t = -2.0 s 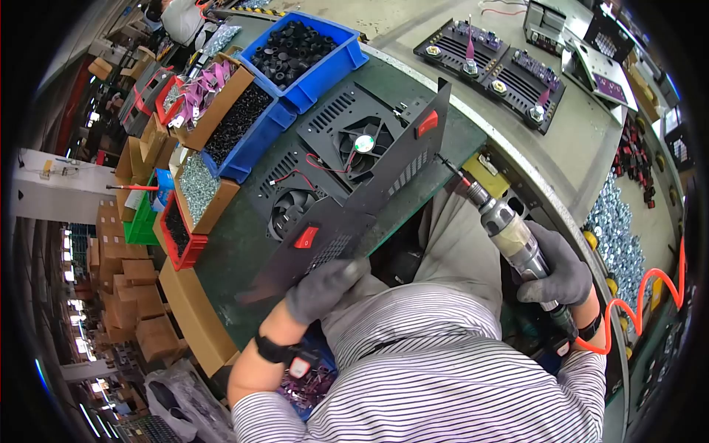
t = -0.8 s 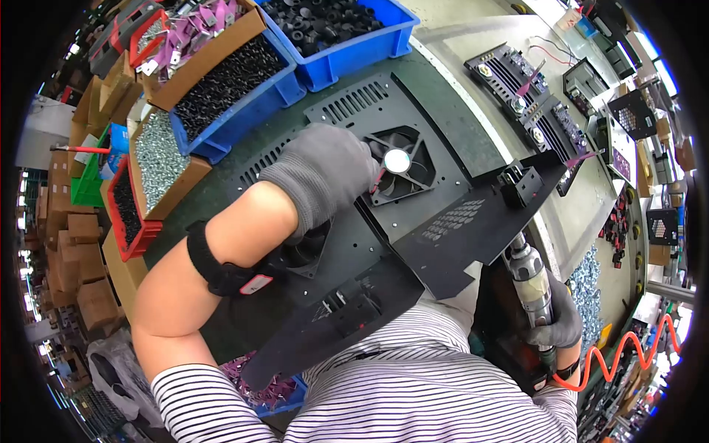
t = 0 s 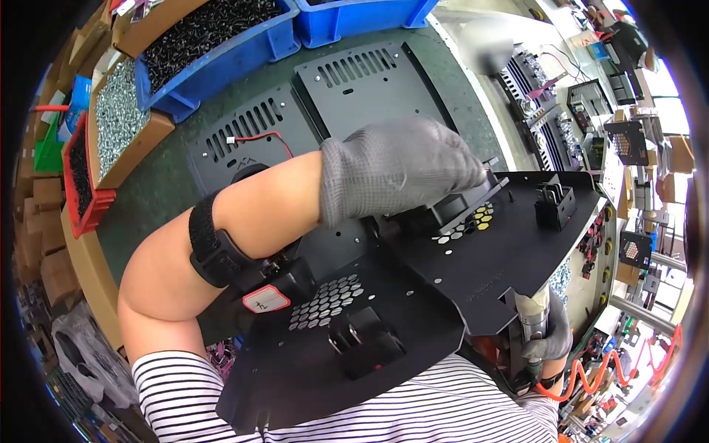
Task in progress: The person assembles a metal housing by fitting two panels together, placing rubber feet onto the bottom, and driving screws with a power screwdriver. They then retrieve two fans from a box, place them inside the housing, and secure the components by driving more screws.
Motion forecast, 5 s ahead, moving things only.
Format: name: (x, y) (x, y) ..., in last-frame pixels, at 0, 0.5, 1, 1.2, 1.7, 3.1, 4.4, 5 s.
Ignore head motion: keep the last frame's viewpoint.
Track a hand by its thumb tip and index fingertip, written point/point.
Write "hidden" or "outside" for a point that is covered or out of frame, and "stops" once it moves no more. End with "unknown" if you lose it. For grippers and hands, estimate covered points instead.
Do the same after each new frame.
power screwdriver with orange hose: (533, 316) (533, 304) (534, 306) (544, 312) (517, 392) (524, 358) (477, 334) (480, 333)
black cooling fan with red wire: (460, 202) (455, 223) (477, 249) (477, 249) (477, 249) hidden hidden hidden
black metal housing panel with red switch: (465, 244) (465, 244) (465, 244) (465, 244) (465, 244) (489, 224) (465, 197) (460, 200)
left hand: (484, 193)/(467, 186) (500, 203)/(482, 187) (346, 97)/(364, 103) (287, 107)/(317, 110) (322, 165)/(376, 125) (474, 302)/(457, 232) (453, 276)/(418, 228) (418, 362)/(414, 351)
right hand: (526, 354)/(519, 277) (525, 347)/(524, 273) (522, 353)/(528, 289) (528, 368)/(530, 301) outside/(496, 366) (520, 413)/(510, 337) (473, 375)/(468, 322) (476, 374)/(470, 323)

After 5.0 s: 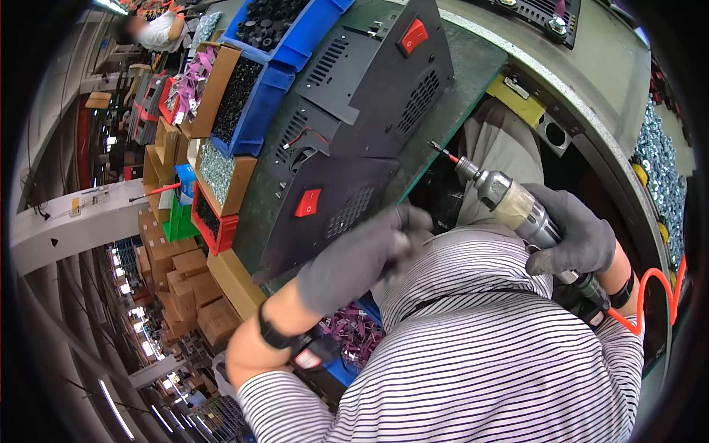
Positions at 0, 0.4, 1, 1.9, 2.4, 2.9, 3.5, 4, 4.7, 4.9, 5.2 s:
power screwdriver with orange hose: (521, 213) (524, 220) (526, 238) (519, 238) (499, 198) (491, 196) (506, 203) (538, 204) (557, 233) stops
black metal housing panel with red switch: (393, 94) (393, 94) (393, 94) (393, 94) (393, 94) (398, 79) (391, 85) stops
left hand: (408, 239)/(428, 239) (409, 178)/(432, 170) (404, 177)/(428, 164) (405, 173)/(432, 174) (349, 142)/(321, 110) (381, 124)/(376, 121) (285, 130)/(313, 133) (420, 177)/(442, 167) (443, 176)/(445, 150) (441, 181)/(449, 154) (430, 180)/(448, 152)
right hand: (534, 270)/(509, 206) (537, 279)/(512, 210) (542, 296)/(512, 226) (543, 291)/(504, 238) (509, 246)/(490, 201) (505, 243)/(480, 195) (516, 250)/(494, 201) (550, 265)/(526, 199) (573, 295)/(537, 222) stops

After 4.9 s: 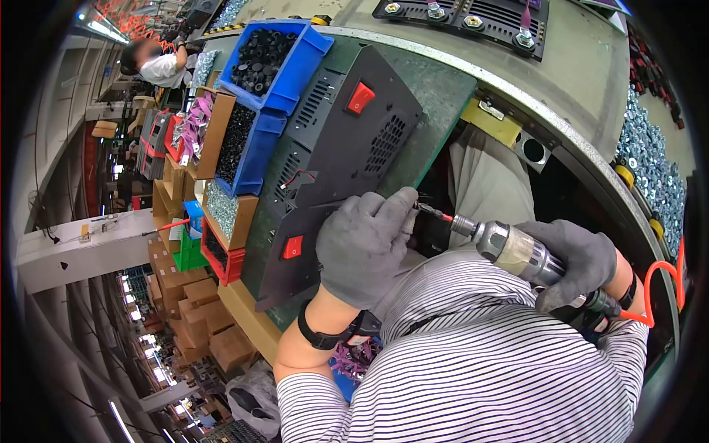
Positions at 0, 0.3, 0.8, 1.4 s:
power screwdriver with orange hose: (523, 256) (522, 253) (497, 178) (488, 165)
left hand: (408, 217)/(412, 193) (398, 218)/(411, 192) (342, 147)/(315, 132) (349, 139)/(341, 145)
right hand: (541, 311)/(505, 245) (541, 308)/(504, 244) (508, 224)/(483, 172) (503, 203)/(473, 156)

